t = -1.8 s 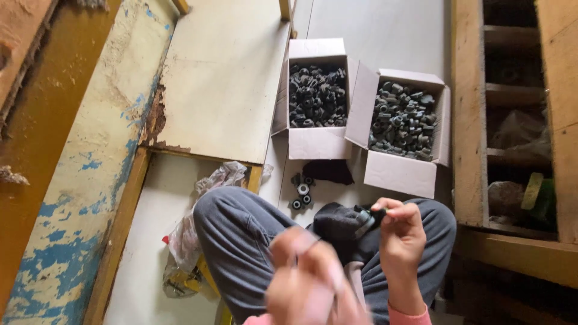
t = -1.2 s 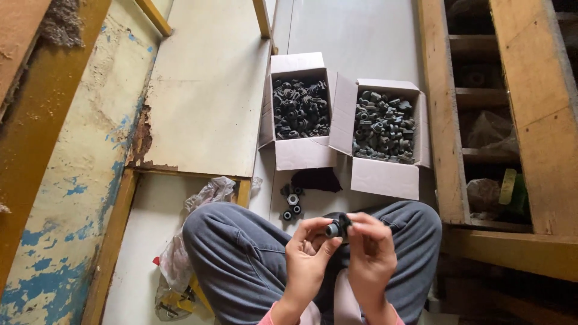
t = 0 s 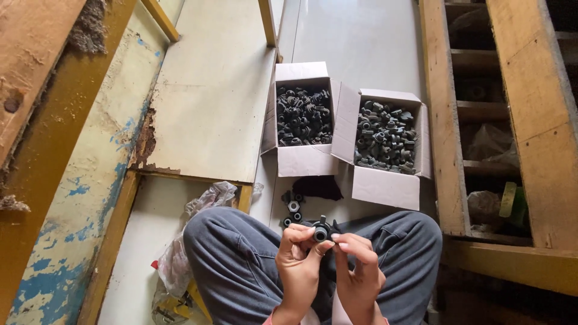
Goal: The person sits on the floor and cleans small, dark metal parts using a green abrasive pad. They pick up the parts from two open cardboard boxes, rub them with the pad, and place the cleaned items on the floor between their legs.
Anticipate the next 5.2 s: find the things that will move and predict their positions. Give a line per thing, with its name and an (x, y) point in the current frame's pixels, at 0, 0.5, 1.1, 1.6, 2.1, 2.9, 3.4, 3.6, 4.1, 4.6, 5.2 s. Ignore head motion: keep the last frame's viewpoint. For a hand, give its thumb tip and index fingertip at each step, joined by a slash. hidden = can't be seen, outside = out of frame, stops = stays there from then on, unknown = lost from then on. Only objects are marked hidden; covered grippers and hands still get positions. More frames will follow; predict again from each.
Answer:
green and black abrasive pad: (332, 237) (333, 235) (337, 238) (327, 240) (328, 241) (341, 240) (336, 243) (337, 244) (347, 240) (338, 245) (340, 239)
left hand: (329, 243)/(312, 238) (323, 243)/(310, 239) (326, 236)/(312, 214) (312, 233)/(310, 219) (318, 233)/(325, 226) (316, 230)/(322, 218) (316, 237)/(311, 219) (318, 237)/(311, 220) (325, 242)/(321, 226) (316, 238)/(313, 224) (321, 244)/(315, 228)
right hand: (339, 248)/(343, 247) (334, 248)/(336, 250) (351, 248)/(359, 252) (335, 243)/(336, 242) (341, 237)/(343, 233) (334, 232)/(335, 224) (330, 235)/(326, 228) (329, 237)/(325, 230) (334, 235)/(341, 225) (328, 241)/(326, 236) (330, 241)/(336, 226)

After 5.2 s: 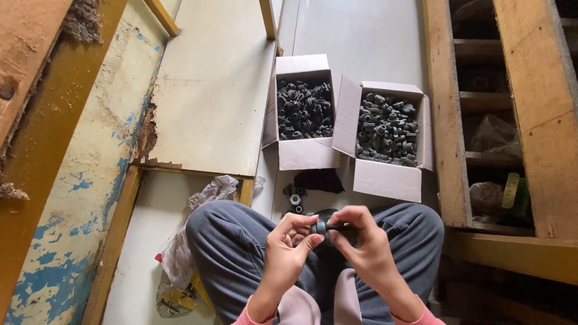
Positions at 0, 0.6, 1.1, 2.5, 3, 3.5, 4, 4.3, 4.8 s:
green and black abrasive pad: (341, 232) (343, 230) (345, 225) (347, 231) (337, 232) (338, 233) (332, 219) (317, 212) (329, 221)
left hand: (322, 237)/(317, 221) (315, 234)/(313, 215) (317, 235)/(318, 217) (325, 238)/(327, 221) (302, 224)/(313, 210) (313, 235)/(318, 217) (320, 234)/(313, 226) (322, 233)/(317, 225) (313, 225)/(310, 211)
right hand: (331, 234)/(337, 219) (329, 229)/(338, 213) (334, 235)/(344, 218) (339, 237)/(354, 228) (349, 228)/(347, 216) (346, 225)/(352, 218) (343, 221)/(351, 219) (337, 229)/(335, 219) (337, 238)/(344, 229)

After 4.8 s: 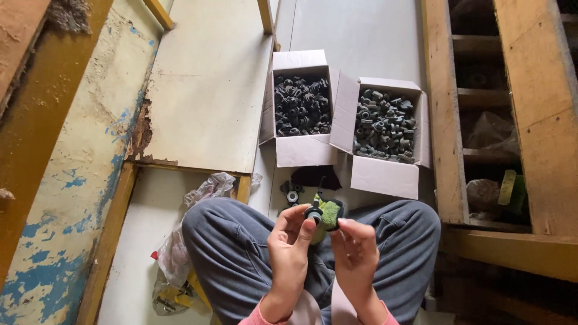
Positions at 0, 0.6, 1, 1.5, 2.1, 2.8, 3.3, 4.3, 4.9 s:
green and black abrasive pad: (327, 217) (318, 218) (333, 222) (338, 220) (331, 220) (341, 225) (328, 212) (361, 188) (368, 170)
small dark metal part: (313, 216) (327, 216) (334, 214) (326, 226) (321, 218) (289, 201) (292, 188) hidden hidden
left hand: (311, 221)/(307, 207) (322, 221)/(323, 201) (319, 230)/(321, 214) (317, 228)/(313, 225) (324, 227)/(313, 213) (288, 209)/(285, 201) (292, 195)/(289, 192) (363, 132)/(360, 123) (352, 139)/(350, 145)
right hand: (336, 234)/(342, 225) (332, 228)/(326, 202) (342, 218)/(339, 208) (346, 215)/(344, 215) (335, 220)/(338, 218) (373, 215)/(370, 200) (300, 199)/(297, 187) (370, 140)/(372, 133) (393, 161)/(392, 152)

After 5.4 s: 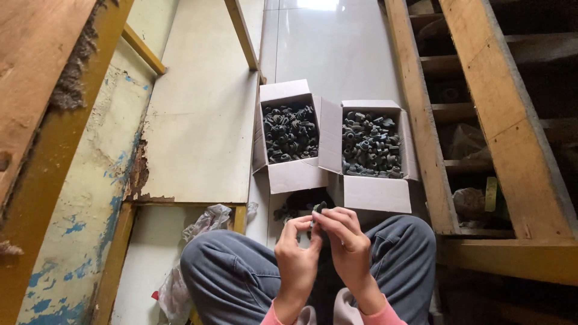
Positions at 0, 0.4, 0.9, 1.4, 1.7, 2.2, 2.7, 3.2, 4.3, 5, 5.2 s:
green and black abrasive pad: (322, 226) (334, 224) (324, 240) (353, 213) (321, 240) (325, 229) (307, 217) (316, 232) (313, 238) (320, 248) (324, 246)
small dark metal part: (315, 217) (318, 223) (317, 225) (316, 223) (314, 233) (323, 216) (314, 230) (315, 235) (311, 248) (309, 239) (320, 243)
left hand: (316, 226)/(311, 230) (306, 230)/(306, 235) (307, 231)/(308, 235) (305, 228)/(308, 230) (303, 232)/(305, 233) (315, 240)/(308, 226) (306, 236)/(300, 217) (304, 236)/(304, 236) (306, 251)/(301, 229) (296, 237)/(301, 230) (308, 247)/(310, 238)
right hand: (327, 227)/(317, 217) (345, 222)/(348, 216) (331, 233)/(330, 228) (360, 224)/(367, 214) (328, 234)/(328, 230) (334, 222)/(339, 217) (326, 237)/(325, 222) (327, 240)/(327, 231) (327, 245)/(320, 242) (332, 241)/(331, 230) (329, 239)/(322, 233)

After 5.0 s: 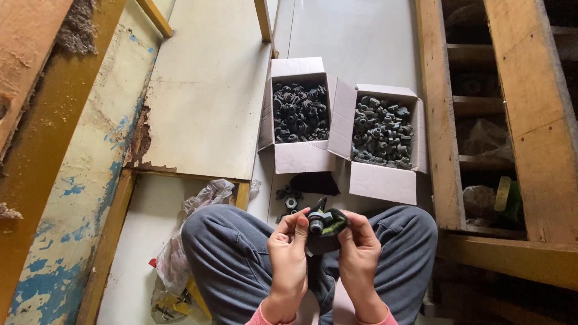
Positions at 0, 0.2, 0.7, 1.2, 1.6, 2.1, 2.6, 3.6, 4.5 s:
small dark metal part: (318, 223) (329, 227) (330, 234) (327, 231) (336, 234) (334, 237) (336, 242) (332, 239) (328, 239)
left hand: (306, 220)/(310, 213) (317, 231)/(320, 221) (312, 230)/(325, 223) (321, 237)/(319, 223) (325, 234)/(329, 229) (325, 240)/(323, 236) (328, 236)/(326, 239) (309, 234)/(307, 233) (313, 243)/(314, 236)
right hand: (341, 226)/(340, 216) (339, 225)/(332, 218) (340, 231)/(332, 224) (335, 235)/(330, 229) (350, 235)/(345, 226) (347, 235)/(337, 227) (351, 237)/(343, 230) (351, 235)/(343, 230) (346, 244)/(338, 234)

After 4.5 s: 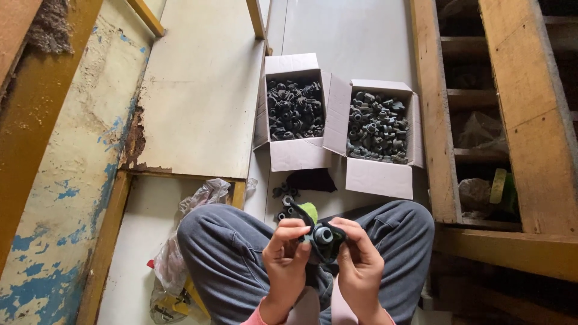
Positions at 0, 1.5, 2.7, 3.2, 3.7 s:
green and black abrasive pad: (318, 231) (328, 231) (326, 234) (341, 235) (322, 242)
small dark metal part: (322, 236) (320, 240) (315, 238) (318, 241) (313, 249)
left hand: (307, 240)/(308, 233) (305, 244)/(310, 232) (301, 244)/(305, 234) (305, 245)/(311, 235) (294, 244)/(303, 239)
right hand: (340, 240)/(332, 230) (338, 230)/(331, 222) (324, 241)/(323, 230) (352, 238)/(350, 226) (326, 250)/(314, 225)

